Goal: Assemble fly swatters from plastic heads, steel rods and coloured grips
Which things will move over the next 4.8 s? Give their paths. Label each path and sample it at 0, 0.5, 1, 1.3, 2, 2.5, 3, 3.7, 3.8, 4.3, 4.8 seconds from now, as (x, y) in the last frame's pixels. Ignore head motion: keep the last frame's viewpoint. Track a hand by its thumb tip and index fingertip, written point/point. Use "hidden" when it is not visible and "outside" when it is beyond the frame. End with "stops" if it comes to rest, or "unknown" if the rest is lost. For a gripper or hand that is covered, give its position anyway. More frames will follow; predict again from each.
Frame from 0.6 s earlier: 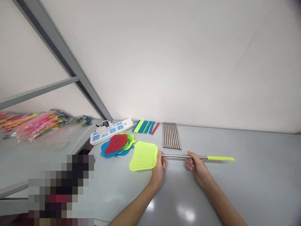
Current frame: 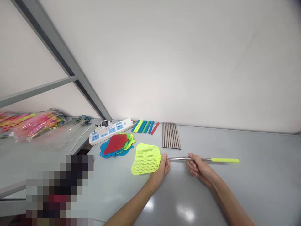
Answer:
neon yellow fly swatter: (179, 159) (179, 158) (179, 161) (180, 162) (171, 156) (171, 156) (175, 159) (177, 160) (177, 160) (173, 159) (173, 158)
left hand: (165, 153)/(168, 167) (167, 154)/(170, 166) (171, 156)/(173, 168) (173, 157)/(175, 170) (155, 150)/(163, 159) (155, 150)/(161, 157) (163, 153)/(168, 161) (167, 154)/(173, 168) stops
right hand: (189, 153)/(196, 167) (188, 153)/(195, 167) (184, 154)/(191, 169) (182, 155)/(189, 171) (192, 150)/(197, 165) (202, 149)/(202, 158) (212, 151)/(216, 161) (209, 153)/(212, 164) (209, 152)/(212, 163) (204, 148)/(206, 160) (201, 148)/(203, 160)

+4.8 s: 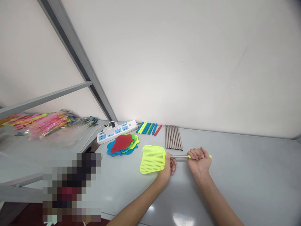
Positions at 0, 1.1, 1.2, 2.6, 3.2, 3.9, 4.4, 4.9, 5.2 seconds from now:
neon yellow fly swatter: (175, 157) (197, 158) (196, 157) (186, 149) (176, 148) (173, 158) (174, 157) (186, 151) (190, 156)
left hand: (169, 152)/(175, 164) (176, 159)/(179, 155) (176, 159)/(178, 155) (162, 146)/(164, 143) (157, 143)/(157, 137) (163, 145)/(167, 144) (163, 145)/(167, 146) (172, 152)/(178, 151) (178, 158)/(185, 156)
right hand: (201, 148)/(204, 159) (237, 147)/(229, 155) (235, 147)/(227, 155) (216, 144)/(208, 144) (201, 151)/(201, 151) (182, 164)/(177, 169) (188, 163)/(181, 163) (204, 156)/(198, 148) (198, 155)/(191, 151)

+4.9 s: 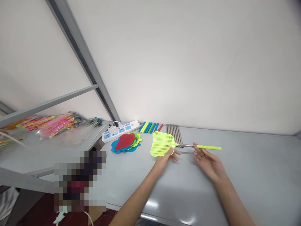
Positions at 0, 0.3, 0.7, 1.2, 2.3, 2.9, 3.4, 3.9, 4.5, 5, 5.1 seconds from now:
neon yellow fly swatter: (184, 146) (188, 150) (190, 149) (217, 148) (218, 136) (219, 134) (217, 131) stops
red plastic swatter head: (125, 141) (125, 141) (125, 141) (125, 141) (125, 141) (133, 136) (141, 139) (154, 146) (155, 150) (150, 149) (153, 152)
left hand: (172, 148)/(178, 146) (177, 152)/(184, 151) (180, 153)/(185, 157) (170, 148)/(174, 148) (141, 146)/(139, 142) (141, 145)/(139, 133) (148, 151)/(147, 137) (157, 157)/(158, 144) (155, 158)/(159, 149) (149, 157)/(155, 151) (152, 159)/(160, 153)
right hand: (202, 151)/(197, 144) (196, 150)/(190, 147) (197, 149)/(191, 147) (220, 148)/(216, 148) (228, 133)/(221, 129) (234, 137)/(227, 132) (224, 134)/(221, 131) (194, 138)/(187, 138) (193, 140)/(188, 141) (185, 140)/(186, 137) (187, 140)/(187, 139)

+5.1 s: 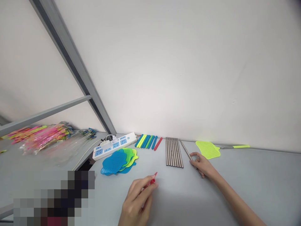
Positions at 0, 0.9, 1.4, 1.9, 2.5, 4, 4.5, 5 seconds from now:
red plastic swatter head: (150, 185) (167, 204) (168, 184) (175, 183) (172, 186) (168, 195) (162, 194) (158, 196)
steel rod: (186, 151) (212, 166) (200, 163) (198, 164) (197, 166) (196, 172) (191, 173) (188, 175)
left hand: (149, 193)/(159, 186) (169, 220)/(164, 182) (169, 183)/(160, 165) (172, 174)/(168, 169) (170, 173)/(169, 171) (165, 172)/(162, 182) (161, 171)/(161, 180) (160, 172)/(164, 178)
right hand: (191, 160)/(191, 157) (228, 167)/(226, 168) (217, 157)/(213, 160) (216, 157)/(210, 158) (215, 158)/(209, 160) (214, 162)/(209, 164) (209, 164)/(203, 166) (205, 165)/(199, 168)

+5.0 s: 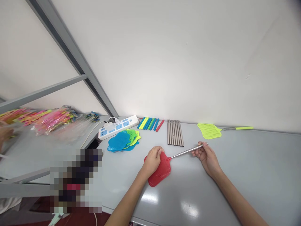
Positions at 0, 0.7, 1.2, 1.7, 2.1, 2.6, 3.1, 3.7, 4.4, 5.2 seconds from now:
red plastic swatter head: (159, 168) (159, 171) (160, 171) (163, 170) (176, 171) (169, 148) (170, 153) (171, 155) (168, 140) (163, 139)
steel rod: (188, 151) (191, 152) (191, 153) (193, 153) (201, 150) (203, 147) (205, 152) (208, 154) (203, 152) (197, 156)
left hand: (160, 150)/(165, 155) (166, 153)/(165, 159) (167, 153)/(166, 159) (170, 152)/(169, 158) (180, 152)/(177, 159) (167, 145)/(172, 145) (172, 148)/(174, 147) (173, 150)/(175, 148) (173, 149)/(179, 148) (171, 148)/(177, 149)
right hand: (205, 143)/(198, 146) (198, 146)/(190, 149) (196, 148)/(190, 151) (197, 148)/(192, 150) (207, 143)/(202, 146) (209, 143)/(204, 145) (205, 145)/(205, 151) (206, 146)/(206, 152) (205, 146)/(203, 151) (198, 151)/(194, 152)

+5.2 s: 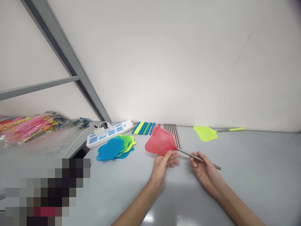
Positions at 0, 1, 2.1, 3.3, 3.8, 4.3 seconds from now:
red plastic swatter head: (160, 142) (150, 151) (149, 153) hidden hidden (151, 154)
steel rod: (198, 158) (192, 169) (193, 169) (194, 167) stops
left hand: (170, 151)/(176, 152) (165, 152)/(168, 160) (168, 154)/(172, 163) unknown
right hand: (198, 152)/(194, 154) (191, 162)/(185, 181) (190, 163)/(184, 180) (193, 159)/(195, 177) stops

